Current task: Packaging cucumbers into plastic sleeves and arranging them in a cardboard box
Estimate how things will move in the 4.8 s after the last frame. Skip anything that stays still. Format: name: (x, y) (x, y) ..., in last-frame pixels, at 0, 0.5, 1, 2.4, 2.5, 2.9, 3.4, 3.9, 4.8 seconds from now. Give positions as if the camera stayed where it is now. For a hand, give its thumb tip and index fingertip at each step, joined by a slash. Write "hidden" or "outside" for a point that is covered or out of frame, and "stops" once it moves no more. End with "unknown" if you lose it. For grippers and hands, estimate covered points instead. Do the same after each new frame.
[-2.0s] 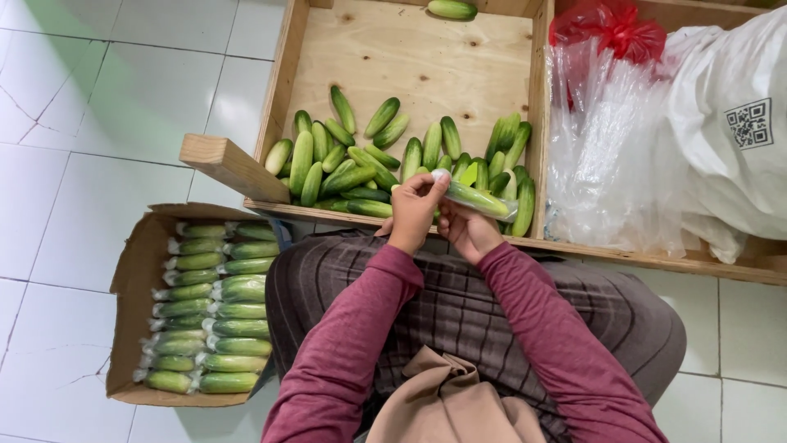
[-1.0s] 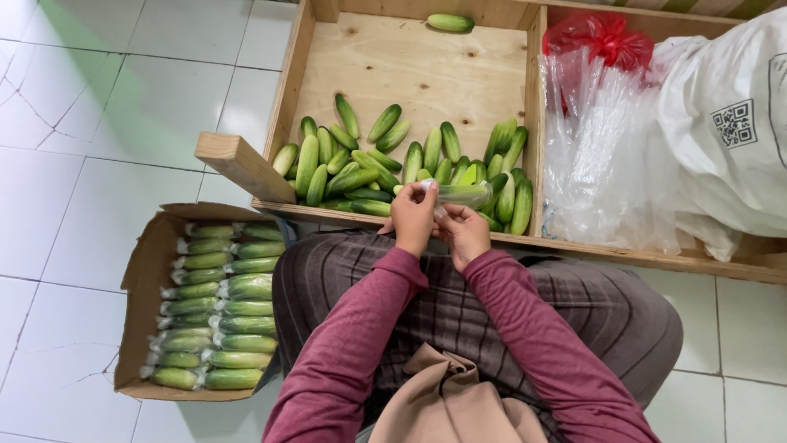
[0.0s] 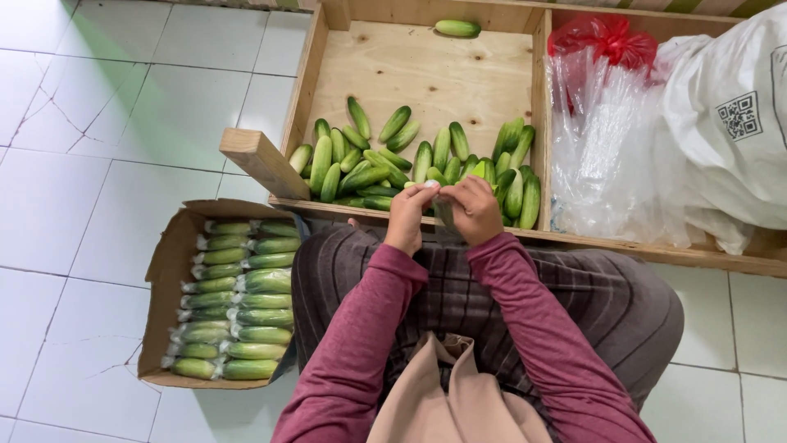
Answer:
cucumber in clear plastic sleeve: (444, 209) (462, 219) (461, 224) (454, 227) (452, 228) (453, 230) (457, 229) (459, 229) (445, 195)
left hand: (437, 187)/(436, 187) (464, 206)/(454, 193) (467, 207)/(457, 201) (456, 201)/(460, 191) (455, 203)/(461, 195) (459, 207)/(467, 203) (463, 208)/(467, 203) (467, 205)/(469, 200) (437, 179)/(410, 161)
right hand: (448, 192)/(437, 195) (455, 191)/(455, 187) (465, 193)/(454, 181) (465, 192)/(462, 187) (460, 200)/(458, 192) (464, 211)/(463, 199) (467, 203)/(467, 202) (474, 191)/(472, 196) (465, 202)/(459, 198)

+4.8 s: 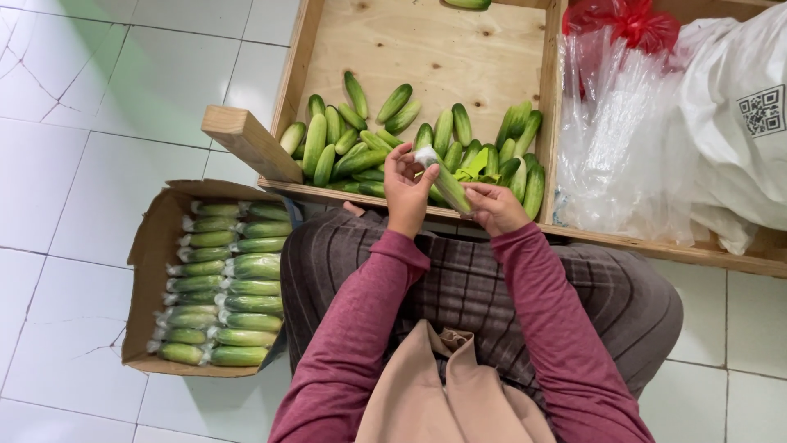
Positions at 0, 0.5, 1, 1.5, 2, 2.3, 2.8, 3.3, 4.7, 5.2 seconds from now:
cucumber in clear plastic sleeve: (445, 182) (443, 180) (470, 157) (456, 167) (268, 233) (217, 291) (210, 292) (196, 296) stops
left hand: (437, 166)/(409, 145) (438, 165)/(403, 146) (411, 158)/(400, 147) (406, 168)/(402, 156) (244, 275)/(238, 269) (204, 318)/(191, 302) (215, 306)/(202, 309) (211, 307)/(195, 306) (206, 298)/(202, 294) (331, 185)/(327, 176)
right hand: (466, 191)/(459, 186) (454, 195)/(460, 176) (485, 181)/(484, 172) (475, 186)/(471, 182) (298, 239)/(297, 230) (236, 286)/(243, 272) (230, 294)/(234, 280) (236, 295)/(223, 289) (286, 199)/(277, 190) (485, 193)/(499, 175)

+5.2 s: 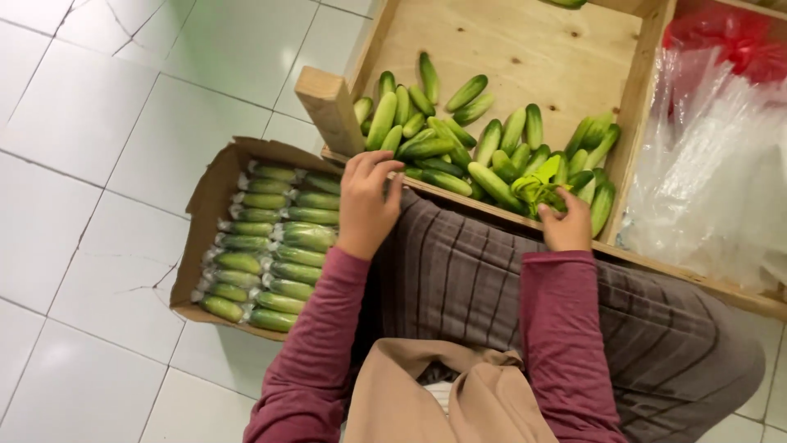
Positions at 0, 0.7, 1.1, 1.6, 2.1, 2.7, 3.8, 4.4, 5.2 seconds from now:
lime green cloth: (539, 185) (532, 181) (508, 211) (479, 237) (480, 237) (482, 241) (506, 207) (529, 207) (515, 211)
unwrapped green cucumber: (534, 126) (534, 126) (534, 126) (534, 126) (528, 124) (562, 102) (483, 187) (507, 219) (495, 196)
left hand: (400, 174)/(399, 166) (483, 173)/(482, 170) (493, 159)/(494, 155) (518, 142)/(526, 136) (536, 149)/(539, 152) (569, 107)/(568, 79) (482, 175)/(481, 174) (512, 189)/(513, 190) (487, 180)/(488, 186)
right hand: (541, 206)/(558, 189) (513, 203)/(525, 186) (525, 212)/(516, 210) (485, 233)/(481, 236) (485, 234)/(479, 235) (495, 230)/(486, 229) (510, 212)/(512, 193) (524, 207)/(534, 176) (500, 213)/(510, 181)

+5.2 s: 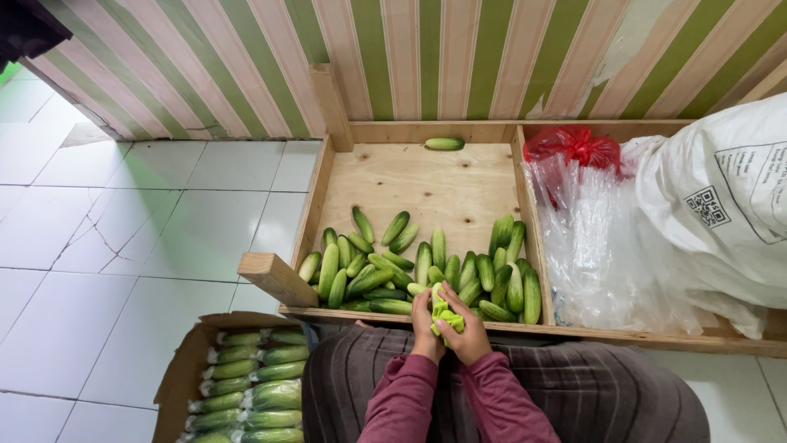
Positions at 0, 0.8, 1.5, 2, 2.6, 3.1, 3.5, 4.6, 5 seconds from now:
lime green cloth: (446, 315) (443, 316) (453, 315) (488, 302) (459, 309) (444, 320) (468, 304) (460, 310) (484, 302)
unwrapped green cucumber: (438, 304) (432, 302) (439, 304) (465, 328) (450, 329) (439, 328) (452, 330) (449, 315) (467, 324)
left hand: (429, 292)/(431, 296) (424, 291)/(427, 286) (428, 291)/(432, 282) (471, 299)/(476, 294) (441, 294)/(446, 293) (420, 292)/(427, 290) (447, 299)/(452, 293) (445, 293)/(446, 286) (466, 299)/(470, 286)
right hand: (436, 320)/(437, 290) (426, 323)/(431, 290) (439, 316)/(440, 291) (484, 289)/(482, 283) (448, 307)/(449, 287) (430, 321)/(428, 302) (453, 300)/(457, 288) (447, 310)/(452, 288) (475, 293)/(483, 280)

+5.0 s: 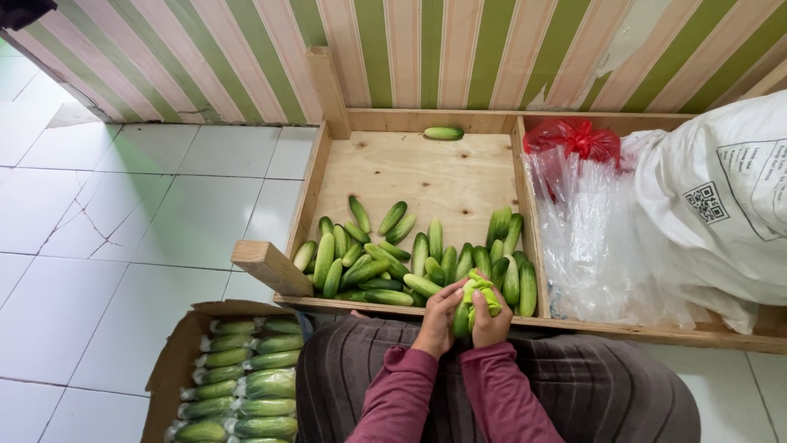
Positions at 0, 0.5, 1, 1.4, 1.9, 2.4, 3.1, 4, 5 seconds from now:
lime green cloth: (481, 294) (448, 305) (473, 295) (461, 300) (465, 295) (449, 307) (453, 304) (463, 300) (459, 307)
unwrapped green cucumber: (462, 316) (437, 307) (455, 318) (448, 317) (450, 319) (439, 309) (440, 315) (448, 319) (446, 323)
left hand: (462, 292)/(466, 279) (427, 284)/(433, 279) (455, 287)/(459, 277) (444, 285)/(449, 277) (447, 289)/(450, 279) (433, 282)/(432, 272) (434, 283)/(439, 276) (447, 287)/(447, 275) (436, 285)/(442, 280)
right hand: (472, 285)/(480, 272) (438, 307)/(440, 282) (461, 284)/(465, 278) (449, 295)/(456, 277) (451, 291)/(457, 277) (435, 305)/(438, 285) (442, 302)/(449, 278) (451, 297)/(458, 276) (447, 301)/(448, 286)

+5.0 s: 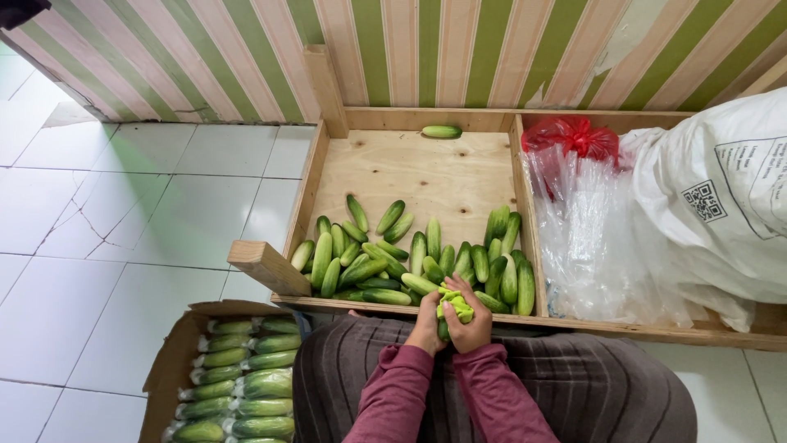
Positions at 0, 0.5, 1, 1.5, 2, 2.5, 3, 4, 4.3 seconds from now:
lime green cloth: (456, 305) (443, 313) (466, 292) (458, 298) (465, 293) (473, 293) (458, 300) (472, 294) (464, 298)
unwrapped green cucumber: (444, 321) (431, 313) (450, 314) (445, 305) (446, 313) (454, 319) (446, 319) stops
left hand: (434, 283)/(440, 278) (435, 282)/(439, 271) (445, 285)/(447, 269) (442, 282)/(448, 270) (447, 282)/(453, 273) (456, 286)/(461, 283) (444, 286)/(449, 281) (455, 293)/(462, 280) (446, 285)/(452, 280)
right hand: (444, 299)/(445, 284) (428, 308)/(428, 293) (457, 289)/(466, 271) (446, 297)/(453, 276) (452, 288)/(460, 272) (466, 287)/(468, 274) (447, 297)/(453, 278) (463, 290)/(466, 277) (454, 290)/(459, 276)

